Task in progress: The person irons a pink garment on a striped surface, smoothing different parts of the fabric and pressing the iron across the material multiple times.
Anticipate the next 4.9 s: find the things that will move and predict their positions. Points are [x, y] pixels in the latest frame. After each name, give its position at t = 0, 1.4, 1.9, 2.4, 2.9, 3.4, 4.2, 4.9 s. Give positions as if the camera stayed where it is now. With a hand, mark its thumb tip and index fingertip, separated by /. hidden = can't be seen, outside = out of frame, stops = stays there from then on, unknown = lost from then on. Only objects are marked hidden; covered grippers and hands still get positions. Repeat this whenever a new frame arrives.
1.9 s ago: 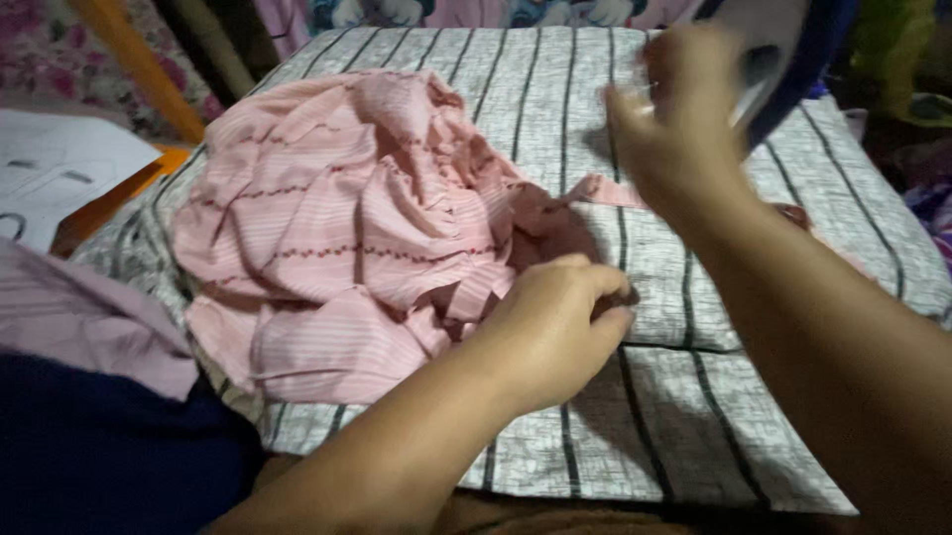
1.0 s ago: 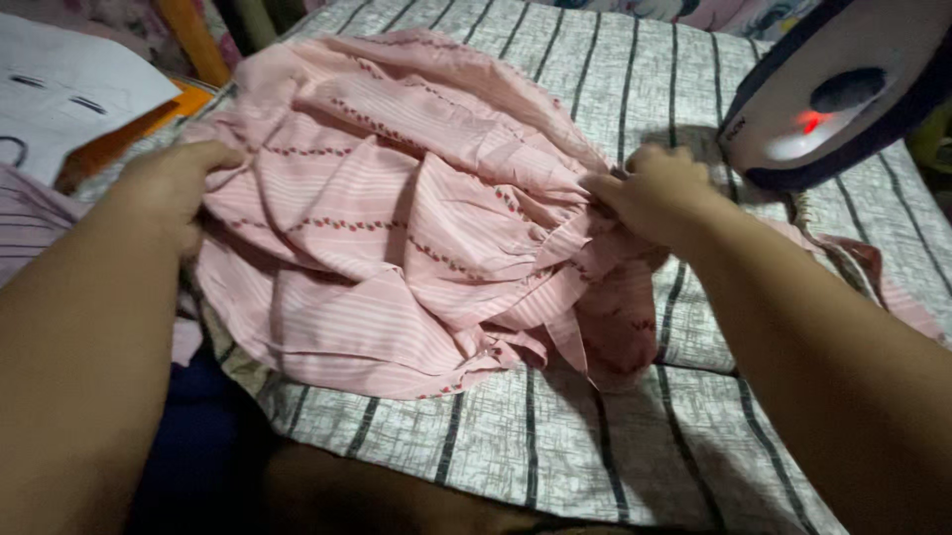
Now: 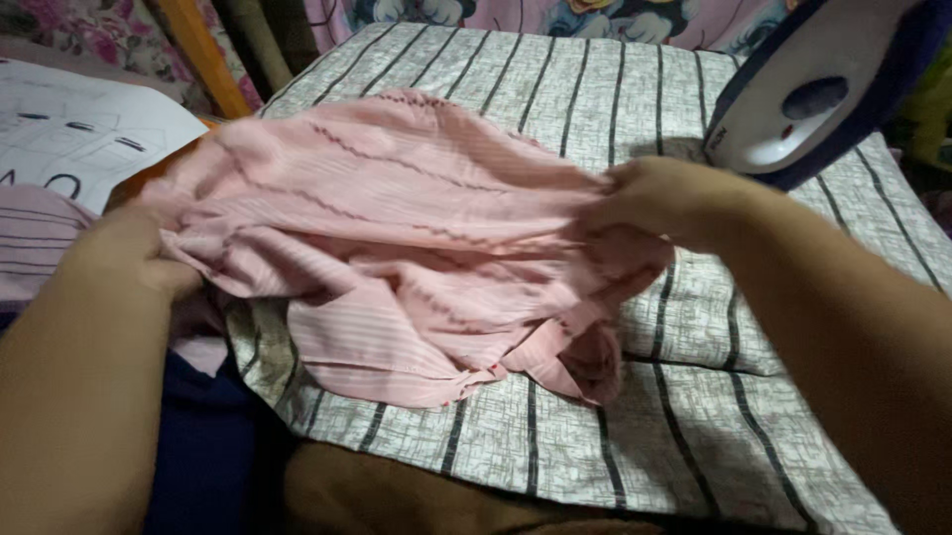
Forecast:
pink striped garment: [416, 245] [496, 290] [504, 262] [505, 198] [485, 246] [501, 258] [506, 253] [508, 253]
left hand: [172, 162]/[227, 175] [342, 196]/[317, 213] [263, 146]/[268, 134] [228, 27]/[232, 6] [333, 85]/[304, 60] [484, 171]/[469, 136] stops
right hand: [589, 219]/[602, 225] [626, 188]/[619, 177] [674, 118]/[653, 100] [763, 33]/[774, 41] [620, 98]/[647, 90] [624, 168]/[661, 142] [692, 168]/[696, 138] [849, 146]/[899, 141]

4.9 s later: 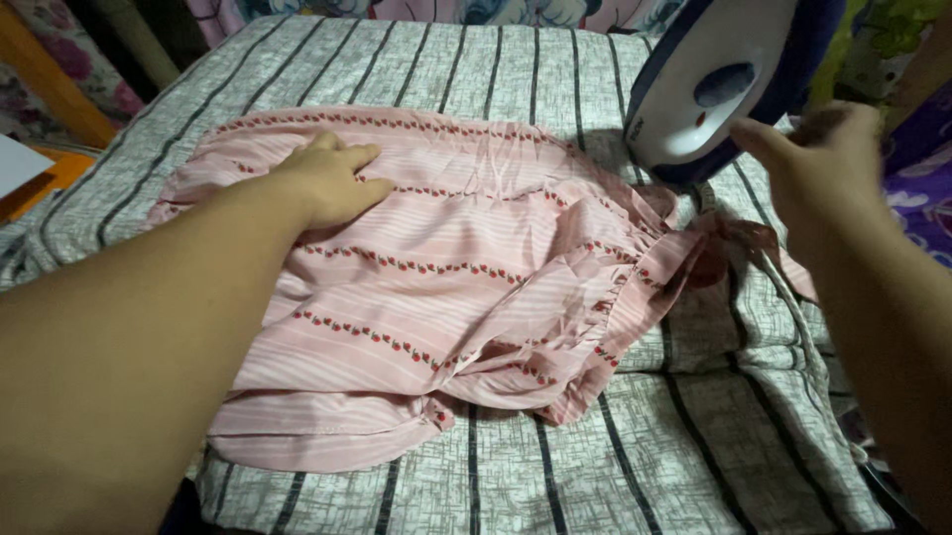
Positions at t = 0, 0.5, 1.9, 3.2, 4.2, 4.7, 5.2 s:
pink striped garment: [431, 275] [423, 280] [433, 293] [438, 295] [444, 283] [440, 298] [442, 289]
white and blue clothes iron: [726, 82] hidden [482, 130] [567, 147] [603, 152] [486, 131] [593, 153]
left hand: [393, 190]/[375, 145] [386, 195]/[351, 151] [382, 211]/[337, 155] stops

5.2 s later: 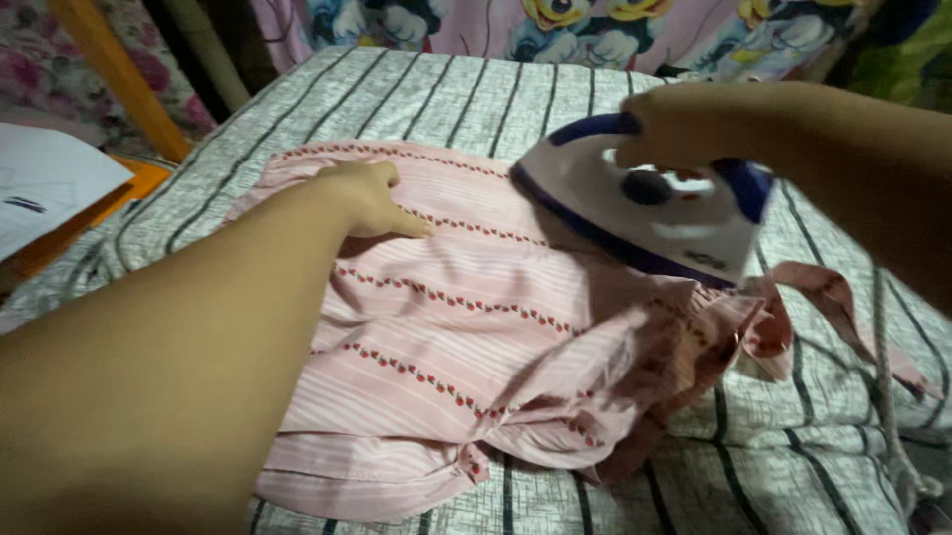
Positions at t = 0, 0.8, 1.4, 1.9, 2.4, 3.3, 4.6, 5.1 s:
pink striped garment: [476, 320] [482, 319] [474, 320] [466, 323] [455, 322] [456, 323] [458, 307] [465, 313]
white and blue clothes iron: [643, 198] [541, 180] [532, 196] [570, 226] [624, 246] [563, 240] [730, 247] [590, 171]
right hand: [613, 160]/[638, 148] [515, 144]/[557, 153] [511, 163]/[543, 163] [546, 190]/[562, 174] [588, 206]/[605, 182] [534, 201]/[549, 182] [695, 197]/[730, 190] [565, 134]/[598, 130]

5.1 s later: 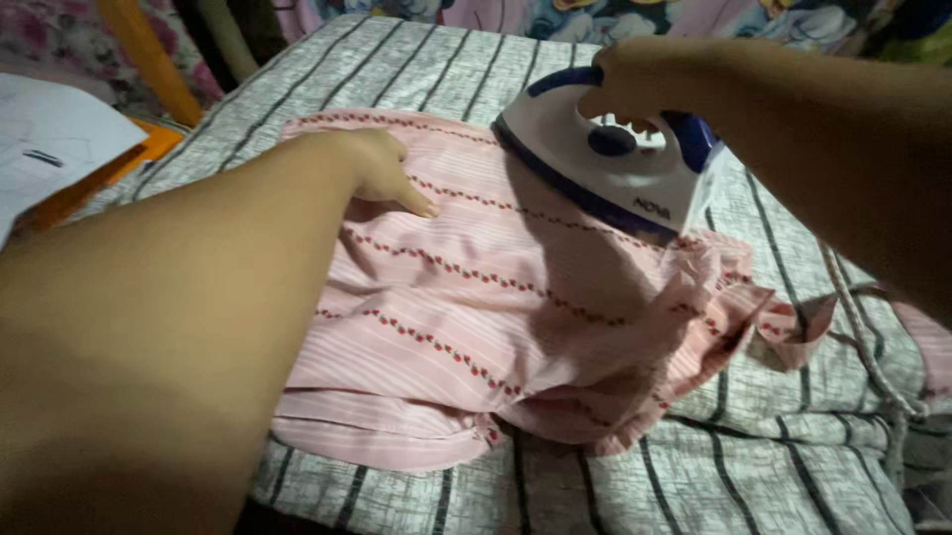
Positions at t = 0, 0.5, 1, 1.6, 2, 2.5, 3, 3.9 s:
white and blue clothes iron: [607, 153] [736, 213] [587, 166] [553, 168] [608, 210] [546, 156] [675, 215] [752, 203]
left hand: [428, 219]/[394, 168] [429, 215]/[396, 158] [429, 216]/[391, 183] [427, 218]/[387, 185] [432, 216]/[388, 185] [429, 220]/[383, 193] [439, 206]/[408, 192] [430, 215]/[396, 179]
right hand: [584, 114]/[617, 111] [708, 171]/[737, 161] [564, 129]/[585, 114] [528, 127]/[563, 131] [577, 159]/[613, 168] [520, 106]/[563, 122] [648, 160]/[697, 180] [735, 156]/[786, 169]

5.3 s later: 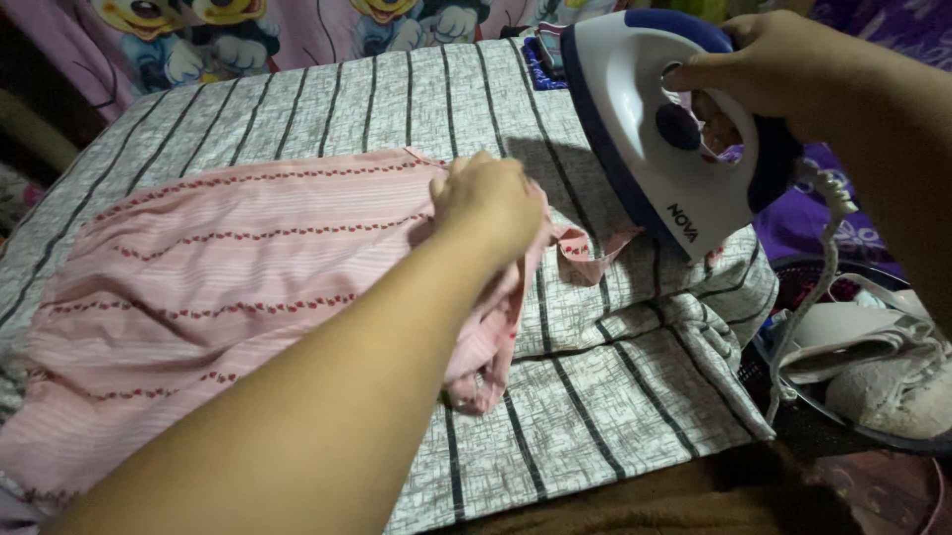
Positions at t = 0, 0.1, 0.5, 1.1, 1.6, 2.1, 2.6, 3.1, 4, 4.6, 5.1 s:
pink striped garment: [268, 297] [272, 300] [271, 290] [379, 296] [382, 289] [349, 303] [338, 307] [352, 307] [375, 293] [292, 385] [274, 129]
white and blue clothes iron: [672, 131] [671, 128] [681, 121] [696, 110] [590, 106] [627, 67] [634, 73] [595, 39] stops
left hand: [545, 202]/[524, 193] [564, 232]/[539, 198] [579, 203]/[567, 197] [416, 157]/[407, 138] [388, 116]/[369, 115] [265, 212]/[248, 191] [198, 207]/[187, 208] [270, 256]/[240, 237] [46, 133]/[122, 136] outside [17, 304]/[76, 308]
right hand: [674, 80]/[701, 70] [673, 79]/[701, 71] [682, 78]/[706, 65] [699, 58]/[719, 48] [604, 36]/[618, 43] [648, 13]/[665, 2] [654, 96]/[690, 44] [598, 282]/[623, 280] [493, 281]/[438, 276] [553, 457]/[529, 473] [445, 19]/[432, 37]

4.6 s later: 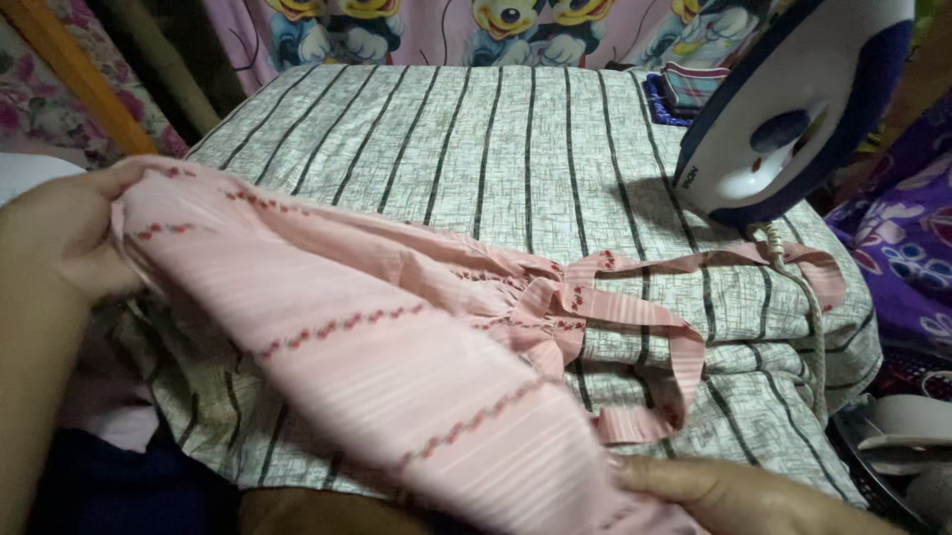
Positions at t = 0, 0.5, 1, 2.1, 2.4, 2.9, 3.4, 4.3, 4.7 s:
pink striped garment: [402, 342] [427, 116] [411, 130] [487, 289] [457, 281] [510, 296] [540, 270] [456, 245] [436, 233]
left hand: [151, 162]/[194, 166] [187, 221]/[224, 236] [223, 184]/[238, 217] [377, 203]/[351, 168] [304, 140]/[319, 142] [417, 186]/[426, 186] [503, 138]/[500, 167] [200, 91]/[222, 44] [242, 21]/[246, 1]
right hand: [632, 468]/[597, 481] [601, 47]/[582, 61] [665, 141]/[650, 165] [616, 165]/[601, 180] [613, 193]/[601, 207] [609, 168]/[589, 154] [721, 145]/[702, 128] [688, 263]/[680, 261] [655, 122]/[641, 129]

